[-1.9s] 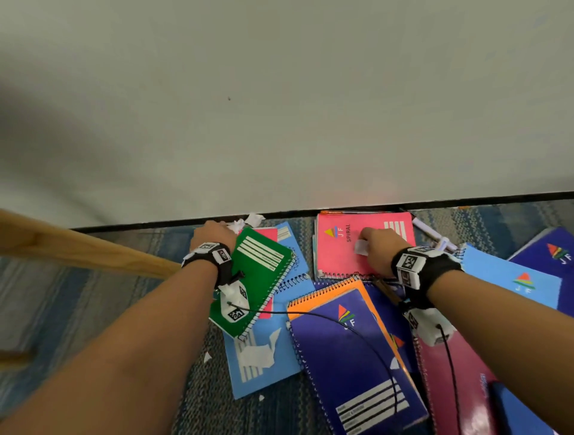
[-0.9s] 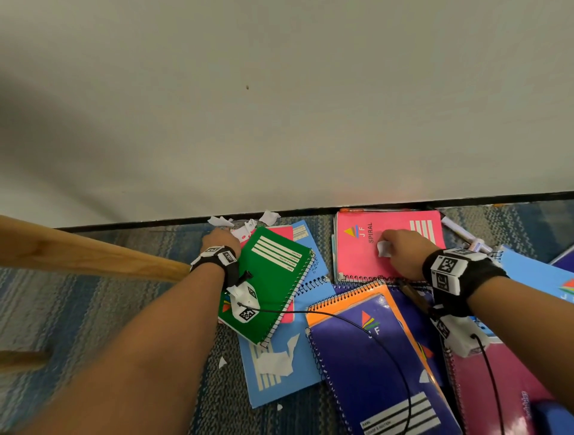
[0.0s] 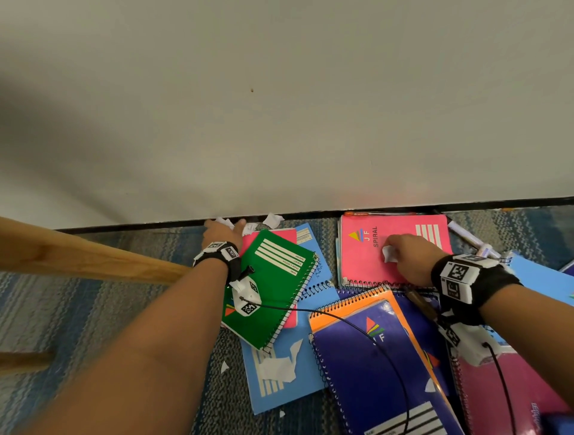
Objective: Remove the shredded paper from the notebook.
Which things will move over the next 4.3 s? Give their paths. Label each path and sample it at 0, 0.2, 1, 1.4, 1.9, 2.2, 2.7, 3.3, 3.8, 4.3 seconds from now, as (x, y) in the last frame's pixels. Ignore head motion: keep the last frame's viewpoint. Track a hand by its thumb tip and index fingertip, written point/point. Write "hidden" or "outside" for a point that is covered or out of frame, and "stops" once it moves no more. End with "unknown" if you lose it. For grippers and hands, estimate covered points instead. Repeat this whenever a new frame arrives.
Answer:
small white paper scrap: (389, 254) (388, 254) (390, 254) (389, 255) (410, 260) hidden hidden hidden hidden hidden
bunch of white paper scraps: (225, 223) (237, 220) (249, 229) (285, 218) (294, 290) (250, 370) outside outside outside (525, 385)
large torn white paper piece: (281, 366) (281, 366) (281, 366) (281, 366) (281, 366) (281, 366) (281, 366) (283, 363) (287, 344) (533, 236)
left hand: (242, 221)/(212, 226) (242, 223)/(217, 223) (264, 223)/(246, 238) (272, 218)/(264, 228) (258, 220)/(260, 225) (230, 357)/(220, 356) (240, 363)/(211, 354) (230, 376)/(223, 363) (251, 354)/(246, 361) (396, 247)/(358, 245)
right hand: (401, 258)/(389, 262) (402, 258)/(389, 262) (404, 260)/(393, 265) (402, 260)/(393, 264) (422, 259)/(408, 268) (418, 281)/(429, 297) (294, 366)/(299, 353) (306, 363)/(296, 354) (313, 349)/(295, 333) (521, 245)/(530, 267)

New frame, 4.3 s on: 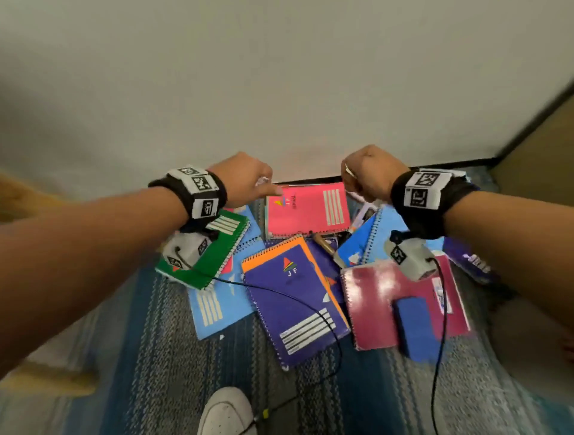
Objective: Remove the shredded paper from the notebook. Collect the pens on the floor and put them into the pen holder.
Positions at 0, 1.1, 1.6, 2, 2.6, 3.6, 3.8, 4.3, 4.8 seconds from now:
green spiral notebook: (211, 248) (211, 248) (211, 248) (211, 248) (211, 248) (211, 248) (211, 248) (211, 225) (211, 268)
dark purple spiral notebook: (295, 304) (295, 304) (295, 304) (295, 304) (295, 304) (278, 313) (258, 316) (259, 329) (259, 329)
orange spiral notebook: (276, 251) (276, 251) (276, 251) (276, 251) (276, 251) (322, 315) (311, 306) (286, 291) (308, 313)
maroon spiral notebook: (404, 300) (404, 300) (404, 300) (404, 300) (404, 300) (419, 314) (416, 313) (422, 295) (423, 289)
light blue spiral notebook: (399, 235) (399, 235) (399, 235) (399, 235) (399, 235) (399, 235) (427, 234) (437, 218) (442, 220)
bright blue notebook: (358, 244) (358, 244) (358, 244) (358, 244) (358, 244) (358, 244) (358, 244) (372, 235) (374, 230)
gold marker: (326, 247) (326, 247) (326, 247) (326, 247) (326, 247) (326, 247) (326, 247) (326, 247) (267, 235)
left hand: (282, 188)/(261, 191) outside outside outside (486, 131)/(493, 132) (287, 265)/(315, 262) (270, 262)/(302, 263) (266, 253)/(274, 254) (253, 242)/(251, 236)
right hand: (345, 177)/(350, 189) outside outside outside (569, 108)/(568, 117) (379, 293)/(373, 253) (385, 297)/(366, 271) (393, 265)/(370, 240) (362, 264)/(354, 243)

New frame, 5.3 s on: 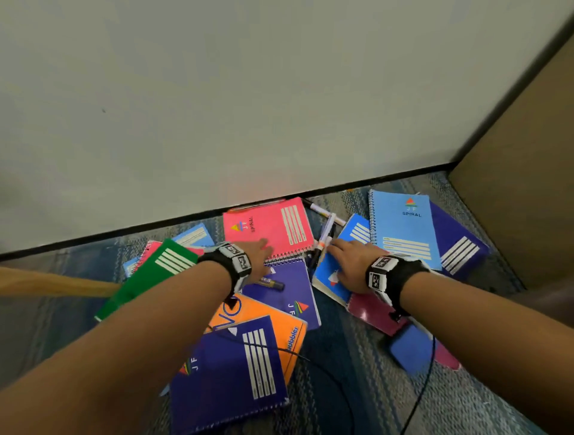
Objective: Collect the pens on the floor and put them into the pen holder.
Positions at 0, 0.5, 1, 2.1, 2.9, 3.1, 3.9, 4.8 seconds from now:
pink spiral notebook: (269, 230) (256, 229) (247, 232) stops
maroon spiral notebook: (386, 312) (378, 304) (378, 304) (397, 291) (393, 289) stops
bright blue notebook: (343, 260) (349, 284) (349, 283) (362, 269) (356, 265) stops
left hand: (270, 269)/(274, 246) (241, 264)/(239, 262) (313, 237)/(318, 234) (348, 290)/(351, 273) (346, 279)/(345, 272) (333, 263)/(332, 256) (306, 239)/(310, 229) (295, 241)/(299, 235)
right hand: (333, 275)/(327, 244) (341, 255)/(347, 255) (340, 227)/(349, 231) (363, 295)/(380, 268) (383, 269)/(386, 270) (383, 268)/(384, 267) (374, 267)/(384, 260) (372, 270)/(386, 266)

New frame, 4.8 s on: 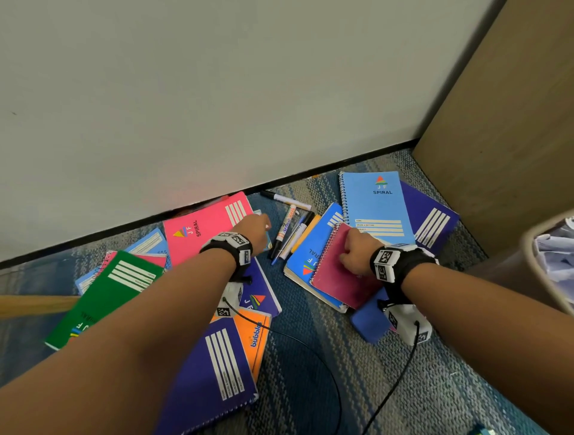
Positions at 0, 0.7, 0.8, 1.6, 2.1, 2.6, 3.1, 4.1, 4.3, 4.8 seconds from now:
maroon spiral notebook: (352, 274) (351, 275) (352, 276) (341, 280) (341, 280) (341, 280) (341, 280) (361, 270) (367, 277) (367, 277)
blue board eraser: (372, 318) (372, 318) (372, 318) (372, 318) (372, 318) (372, 318) (372, 318) (372, 318) (374, 333) (371, 353)
white marker with orange label: (283, 230) (285, 260) (254, 292) stops
left hand: (259, 233)/(264, 227) (269, 229)/(273, 231) (264, 230)/(270, 229) (253, 230)/(262, 237) (271, 230)/(266, 237) (279, 224)/(265, 234) (269, 246)/(253, 245) (270, 249)/(272, 249) (278, 245)/(278, 244) (251, 225)/(240, 232)
right hand: (338, 255)/(351, 250) (338, 262)/(352, 254) (337, 262)/(349, 254) (320, 230)/(321, 232) (327, 227)/(320, 228) (304, 223)/(310, 218) (312, 199)/(318, 202) (344, 279)/(356, 283) (341, 322)/(359, 299) (338, 307)/(338, 306)

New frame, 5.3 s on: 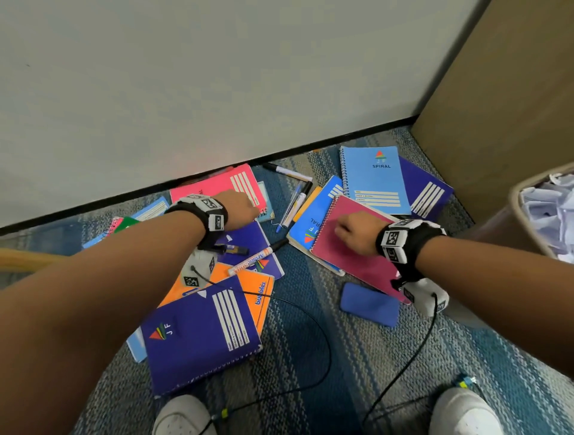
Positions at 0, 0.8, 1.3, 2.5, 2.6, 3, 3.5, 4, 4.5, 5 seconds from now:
left hand: (252, 206)/(241, 215) (212, 304)/(182, 280) (204, 263)/(199, 266) (237, 237)/(218, 236) (235, 235)/(217, 238) (231, 213)/(218, 221) (391, 88)/(378, 98) outside outside outside
right hand: (336, 227)/(344, 234) (332, 258)/(337, 259) (333, 259)/(339, 260) (330, 242)/(337, 245) (329, 241)/(336, 244) (331, 240)/(339, 246) (416, 85)/(427, 102) outside outside outside

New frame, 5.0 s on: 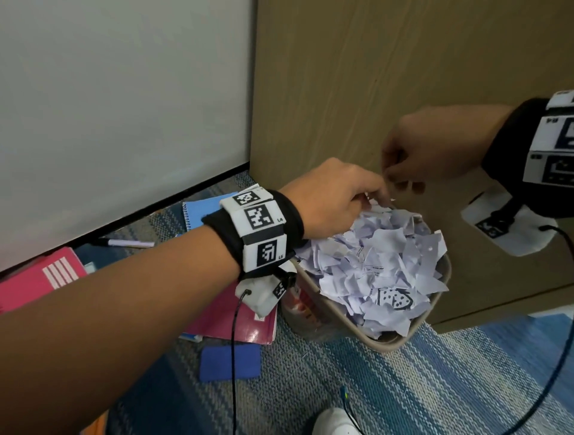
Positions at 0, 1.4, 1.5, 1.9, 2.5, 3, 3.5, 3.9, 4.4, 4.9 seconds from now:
pink spiral notebook: (40, 280) (53, 299) (55, 298) (47, 300) (47, 300) (48, 302) (41, 305) (46, 304) (67, 316) (67, 316)
maroon spiral notebook: (233, 318) (198, 301) (194, 299) (196, 312) stops
white marker with orange label: (49, 378) (49, 378) (49, 378) (82, 378) (10, 316) hidden hidden hidden hidden hidden
white marker with black cap: (124, 243) (124, 243) (124, 243) (124, 243) (124, 243) (124, 243) (124, 243) (124, 243) (111, 248) (115, 255)
white marker with black cap: (145, 275) (145, 275) (145, 275) (145, 275) (141, 292) (133, 299) (110, 238) (122, 245) (125, 257) (118, 256)
blue ballpoint pen: (114, 290) (114, 290) (114, 290) (114, 290) (118, 304) (113, 310) (80, 241) (94, 248) (101, 259) (97, 247)
left hand: (357, 193)/(387, 198) (15, 371)/(28, 315) (19, 356)/(33, 319) (100, 369)/(102, 342) (53, 322)/(59, 302) (9, 352)/(38, 313) (4, 314)/(2, 291) outside/(4, 285) (1, 301)/(27, 287) (4, 288)/(9, 279)
right hand: (389, 172)/(396, 186) (173, 317)/(181, 252) (173, 308)/(164, 255) (137, 275)/(129, 270) (133, 286)/(119, 280) (136, 293)/(135, 288) (111, 254)/(114, 250) (124, 253)/(128, 250) (131, 260)/(125, 249) (128, 262)/(125, 248)

